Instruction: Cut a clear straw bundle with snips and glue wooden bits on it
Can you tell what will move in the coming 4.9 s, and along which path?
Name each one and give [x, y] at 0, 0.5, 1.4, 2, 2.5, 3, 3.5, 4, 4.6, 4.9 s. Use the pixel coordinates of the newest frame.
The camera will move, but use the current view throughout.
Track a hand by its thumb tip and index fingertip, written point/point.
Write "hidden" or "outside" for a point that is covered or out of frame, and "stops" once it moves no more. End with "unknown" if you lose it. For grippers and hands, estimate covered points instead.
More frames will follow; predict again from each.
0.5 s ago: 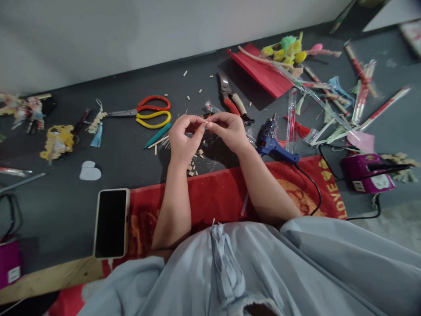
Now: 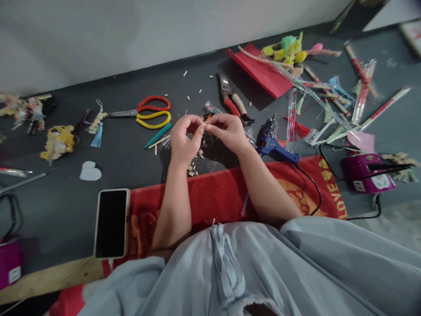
left hand: [207, 123]/[203, 126] [195, 119]/[195, 118] [205, 123]/[206, 123] [201, 127]/[204, 129] [197, 125]/[197, 127] [202, 125]/[202, 122] [205, 126]/[207, 126] [202, 124]/[203, 130] [200, 124]/[197, 128] [199, 125]/[199, 114]

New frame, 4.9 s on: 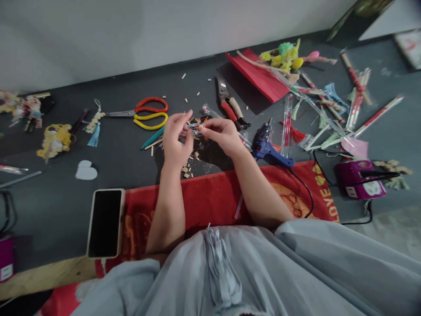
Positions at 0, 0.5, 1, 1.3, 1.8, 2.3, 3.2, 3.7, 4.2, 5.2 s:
small glued cluster of wooden bits: [201, 127] [199, 129] [198, 128] [198, 130] [198, 132] [199, 130] [201, 127] [200, 128] [199, 128] [191, 121]
left hand: [195, 128]/[195, 117] [201, 131]/[201, 127] [197, 129]/[198, 129] [196, 129]/[198, 129] [194, 133]/[196, 134] [178, 122]/[178, 125] [202, 132]/[199, 125] [199, 130]/[200, 126] [198, 129]/[198, 128] [194, 119]/[190, 120]
right hand: [199, 131]/[199, 131] [198, 132]/[198, 134] [197, 131]/[198, 133] [197, 132]/[199, 134] [195, 134]/[199, 136] [198, 132]/[198, 133] [200, 129]/[195, 131] [199, 130]/[198, 129] [197, 131]/[199, 129] [248, 140]/[246, 140]

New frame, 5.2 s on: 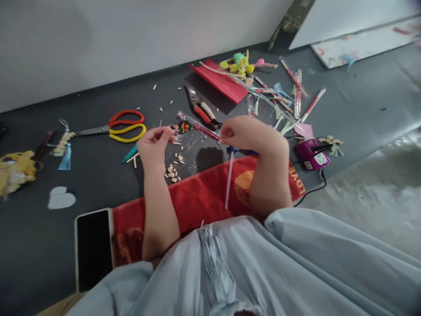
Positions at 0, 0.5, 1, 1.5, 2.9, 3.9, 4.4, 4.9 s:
small glued cluster of wooden bits: [170, 130] [168, 131] [166, 130] [151, 128] stops
blue hot glue gun: [234, 150] [237, 141] [226, 132] [203, 112] [185, 118] [188, 118] stops
left hand: [171, 127]/[169, 129] [170, 128]/[166, 130] [168, 127]/[164, 129] [146, 124]/[148, 126] [152, 126]/[153, 126] stops
right hand: [223, 138]/[221, 139] [242, 148]/[244, 140] unknown

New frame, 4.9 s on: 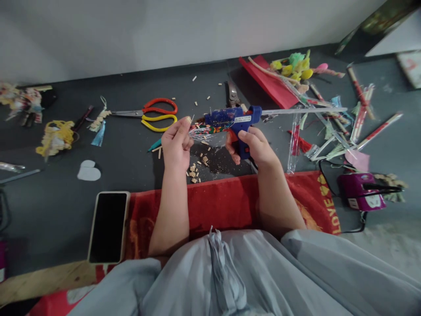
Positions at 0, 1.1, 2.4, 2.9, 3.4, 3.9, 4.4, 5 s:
small glued cluster of wooden bits: [189, 118] [175, 117] [176, 117] [184, 118] [201, 124] [204, 126] stops
blue hot glue gun: [236, 120] [275, 150] stops
single tiny wooden bit: hidden hidden hidden [207, 136] [206, 126] stops
left hand: [189, 118]/[189, 122] [173, 114]/[179, 122] [173, 115]/[177, 123] [184, 116]/[185, 124] [200, 124]/[198, 123] [203, 128]/[201, 124] stops
right hand: [238, 131]/[231, 143] [284, 162]/[287, 146] [210, 149]/[211, 146] [208, 139]/[206, 138] [205, 130]/[207, 127] [203, 129]/[205, 127] stops

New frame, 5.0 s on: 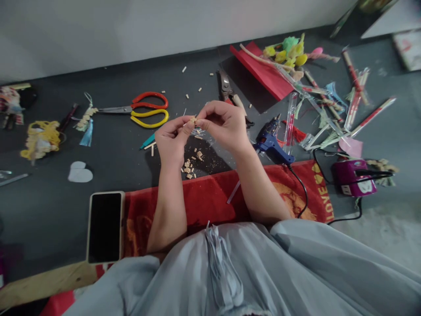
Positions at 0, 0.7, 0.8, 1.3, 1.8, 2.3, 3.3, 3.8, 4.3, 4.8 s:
small glued cluster of wooden bits: [194, 120] [194, 120] [194, 120] [194, 120] [194, 119] [194, 119] [196, 121] [197, 127] [199, 130] [204, 118]
left hand: [193, 122]/[193, 118] [194, 122]/[192, 119] [194, 122]/[192, 119] [194, 123]/[192, 118] [194, 122]/[192, 117] [193, 122]/[193, 114] [197, 121]/[194, 121] [195, 126]/[195, 128] [194, 127]/[192, 131] [183, 119]/[184, 129]
right hand: [192, 121]/[198, 122] [192, 122]/[198, 123] [193, 121]/[198, 124] [193, 123]/[199, 124] [194, 122]/[197, 122] [193, 123]/[194, 120] [198, 124]/[195, 121] [199, 129]/[196, 127] [197, 131]/[197, 128] [204, 121]/[198, 117]

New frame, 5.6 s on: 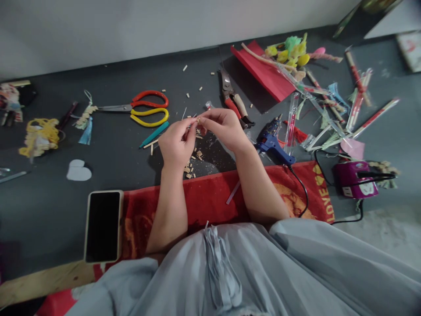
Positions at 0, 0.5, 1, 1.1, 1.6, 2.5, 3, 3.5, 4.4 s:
left hand: [196, 124]/[197, 122] [195, 126]/[195, 127] [177, 118]/[181, 123] [180, 117]/[182, 124] [197, 124]/[198, 118] [192, 115]/[195, 122] [191, 114]/[194, 126] [194, 115]/[194, 115] [195, 117]/[193, 122]
right hand: [196, 120]/[194, 124] [196, 122]/[198, 129] [199, 116]/[197, 121] [200, 116]/[197, 119] [202, 114]/[198, 117] [197, 124]/[199, 115] [191, 128]/[195, 116] [194, 120]/[200, 123] [194, 123]/[192, 116]

